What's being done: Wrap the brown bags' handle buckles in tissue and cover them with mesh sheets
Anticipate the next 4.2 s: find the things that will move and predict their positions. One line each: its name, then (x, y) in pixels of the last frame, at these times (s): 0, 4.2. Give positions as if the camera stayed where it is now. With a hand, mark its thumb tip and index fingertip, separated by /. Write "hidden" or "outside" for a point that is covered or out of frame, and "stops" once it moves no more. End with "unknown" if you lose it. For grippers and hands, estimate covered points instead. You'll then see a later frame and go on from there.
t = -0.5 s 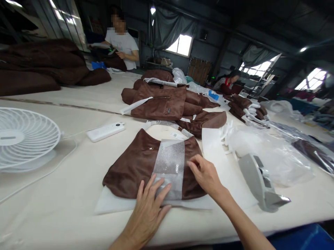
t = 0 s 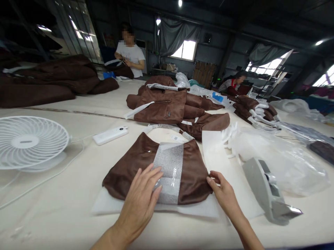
brown leather handbag with buckle strap: (163, 107) (152, 108)
left hand: (159, 187)/(165, 174) (124, 146)/(121, 139)
right hand: (209, 177)/(209, 173) (173, 105)/(173, 105)

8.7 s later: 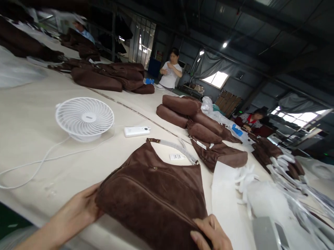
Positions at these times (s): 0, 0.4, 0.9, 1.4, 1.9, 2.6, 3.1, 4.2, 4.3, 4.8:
brown leather handbag with buckle strap: (149, 187) (154, 192) (156, 184) (158, 181) (160, 181) (159, 187) (166, 182) (167, 171) (167, 171) (171, 164)

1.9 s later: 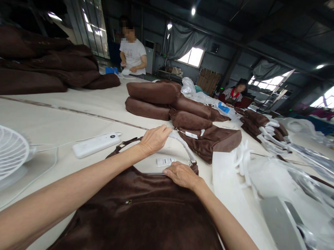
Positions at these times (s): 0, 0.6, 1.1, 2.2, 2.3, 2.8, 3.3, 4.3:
brown leather handbag with buckle strap: (144, 212) (143, 221) (149, 220) (144, 207) (144, 207) (154, 183) (157, 171) (133, 215)
white tissue sheet: hidden hidden hidden hidden hidden hidden (266, 174) (257, 219)
left hand: (165, 135)/(168, 133) (113, 170)/(118, 161) (99, 198)/(110, 185) (172, 240)/(171, 221) (190, 240)/(185, 218) (204, 204)/(199, 190) (204, 199)/(197, 201) (229, 222)/(222, 202)
right hand: (164, 170)/(167, 175) (221, 216)/(217, 206) (220, 235)/(215, 207) outside outside/(229, 249) (252, 216)/(246, 204) (276, 185)/(273, 181) (284, 218)/(274, 206)

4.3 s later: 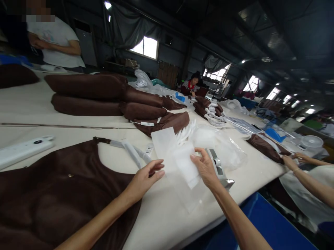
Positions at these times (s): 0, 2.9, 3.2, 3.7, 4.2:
brown leather handbag with buckle strap: (65, 194) (75, 190) (47, 211) (27, 226) outside
white tissue sheet: (187, 165) (196, 168) stops
white tissue sheet: hidden hidden (211, 139) (177, 189) (154, 190)
left hand: (162, 171)/(163, 164) (156, 171)/(151, 172) (153, 173)/(148, 178) (141, 182)/(144, 183) (132, 224)/(129, 220)

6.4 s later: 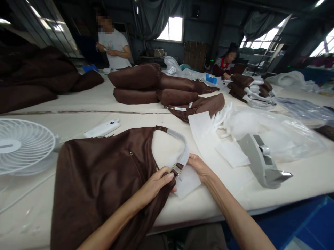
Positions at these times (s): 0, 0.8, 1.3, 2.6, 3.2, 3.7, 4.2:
brown leather handbag with buckle strap: (107, 182) (105, 189) (105, 189) (106, 178) (108, 180) (106, 188) (106, 188)
white tissue sheet: (187, 179) (179, 171) (181, 172) (176, 166) (176, 167) (175, 169) (176, 172)
left hand: (174, 174)/(173, 180) (173, 174)/(178, 173) (173, 172)/(176, 167) (173, 174)/(179, 169) (177, 173)/(179, 173) (173, 172)/(171, 171) (164, 163)/(172, 166)
right hand: (179, 160)/(177, 163) (183, 166)/(183, 167) (185, 168)/(184, 164) (177, 167)/(182, 164) (179, 171)/(179, 165) (179, 167)/(175, 168) (183, 169)/(177, 173)

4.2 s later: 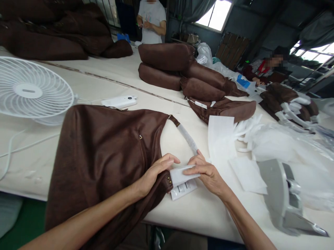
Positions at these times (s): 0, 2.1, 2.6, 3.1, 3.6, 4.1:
brown leather handbag with buckle strap: (107, 167) (163, 137) (162, 139) (160, 142) (128, 146) (127, 143)
white tissue sheet: (183, 174) (189, 169) (190, 170) (191, 171) (191, 174) (189, 173)
piece of clear tape: hidden (310, 207) (332, 218) (313, 248) (197, 182) (189, 176)
left hand: (173, 161)/(179, 165) (192, 173)/(184, 176) unknown
right hand: (192, 174)/(183, 176) (314, 209)/(314, 218) outside (310, 237)/outside (200, 182)/(199, 189) (193, 176)/(194, 185)

